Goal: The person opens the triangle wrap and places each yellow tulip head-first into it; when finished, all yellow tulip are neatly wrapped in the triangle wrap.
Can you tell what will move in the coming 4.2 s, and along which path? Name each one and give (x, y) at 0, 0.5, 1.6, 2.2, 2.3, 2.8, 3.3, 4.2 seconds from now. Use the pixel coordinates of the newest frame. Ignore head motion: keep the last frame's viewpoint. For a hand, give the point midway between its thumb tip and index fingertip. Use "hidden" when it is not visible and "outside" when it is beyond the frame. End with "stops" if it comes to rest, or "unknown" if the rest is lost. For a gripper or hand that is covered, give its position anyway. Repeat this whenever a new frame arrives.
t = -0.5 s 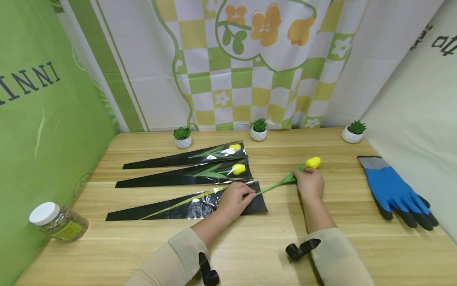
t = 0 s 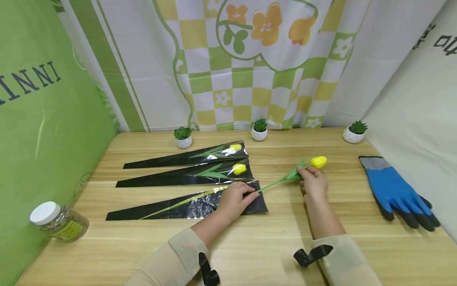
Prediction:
yellow tulip with green stem: (293, 174) (289, 177) (278, 180) (279, 181) (279, 180) (269, 189) (262, 190) (255, 196)
right hand: (303, 166) (298, 170) (295, 169) (304, 166) (304, 168) (294, 179) (282, 182) (267, 189)

